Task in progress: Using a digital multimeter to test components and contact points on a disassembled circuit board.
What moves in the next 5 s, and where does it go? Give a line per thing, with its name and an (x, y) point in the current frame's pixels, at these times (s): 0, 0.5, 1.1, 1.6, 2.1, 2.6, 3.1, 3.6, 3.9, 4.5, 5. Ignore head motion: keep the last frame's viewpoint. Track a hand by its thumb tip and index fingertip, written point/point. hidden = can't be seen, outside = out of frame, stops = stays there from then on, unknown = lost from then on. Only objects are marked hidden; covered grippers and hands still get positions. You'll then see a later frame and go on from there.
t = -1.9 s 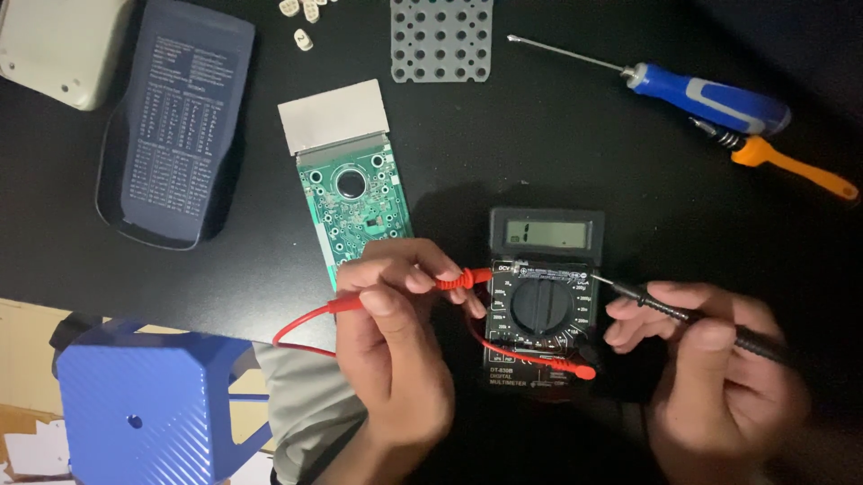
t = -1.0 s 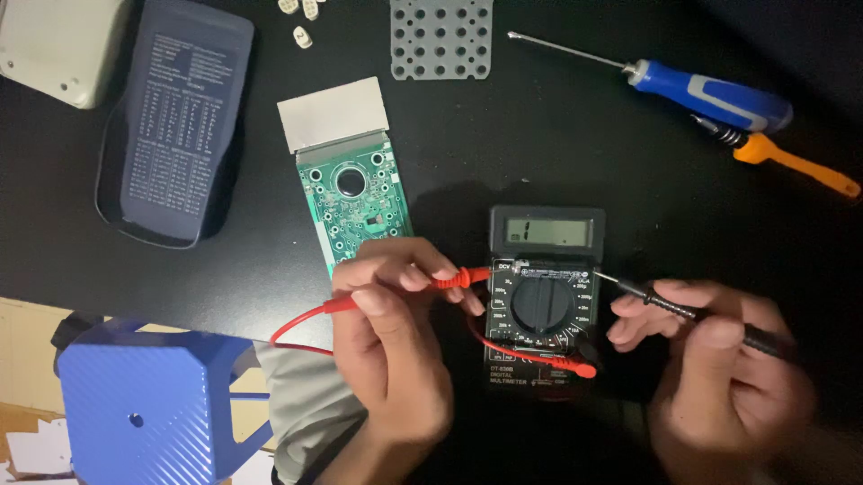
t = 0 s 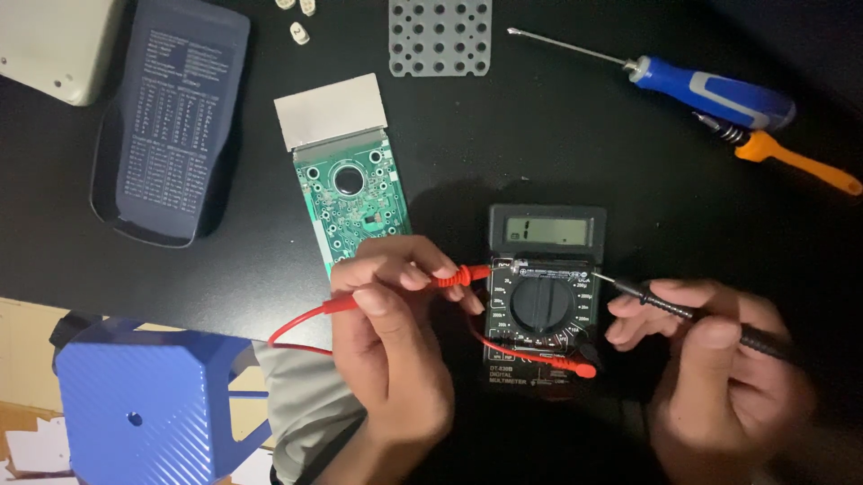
red multimeter probe: (409, 288) (408, 289) (407, 289) (406, 289) (407, 290) (406, 291) (406, 291) (405, 291) (406, 292) outside (459, 468)
black multimeter probe: (694, 315) (694, 314) (695, 316) (695, 315) (696, 316) (696, 317) (695, 316) (694, 314) (696, 317) (662, 370) (615, 368)
black digital multimeter: (545, 296) (545, 296) (545, 296) (545, 296) (545, 296) (545, 296) (545, 296) (545, 296) (545, 296) (538, 311) (521, 324)
left hand: (365, 294)/(413, 287) (366, 293)/(412, 287) (367, 296)/(413, 288) (365, 296)/(412, 289) (366, 296)/(413, 288) (364, 298)/(412, 290) (364, 298)/(411, 289) (364, 296)/(411, 289) (359, 299)/(406, 289) outside outside/(522, 473)
right hand: (716, 323)/(671, 292) (715, 321)/(670, 293) (717, 325)/(675, 295) (719, 327)/(675, 296) (720, 327)/(674, 297) (717, 323)/(676, 296) (718, 323)/(675, 296) (718, 325)/(673, 293) (725, 327)/(684, 296) (588, 352)/(585, 374) (541, 377)/(590, 379)

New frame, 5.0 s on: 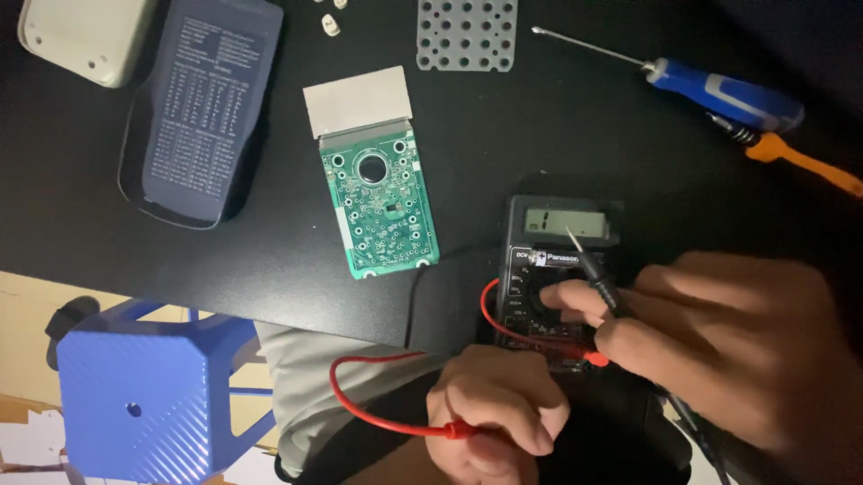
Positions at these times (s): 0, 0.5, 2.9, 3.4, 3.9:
red multimeter probe: (485, 434) (485, 433) (439, 276) stops
black multimeter probe: (638, 339) (632, 332) hidden hidden (720, 304)
black digital multimeter: (557, 288) (559, 282) (574, 280) stops
left hand: (483, 452)/(544, 443) (485, 450)/(545, 442) (394, 282)/(429, 272) stops
right hand: (567, 347)/(612, 352) (575, 322)/(613, 343) unknown

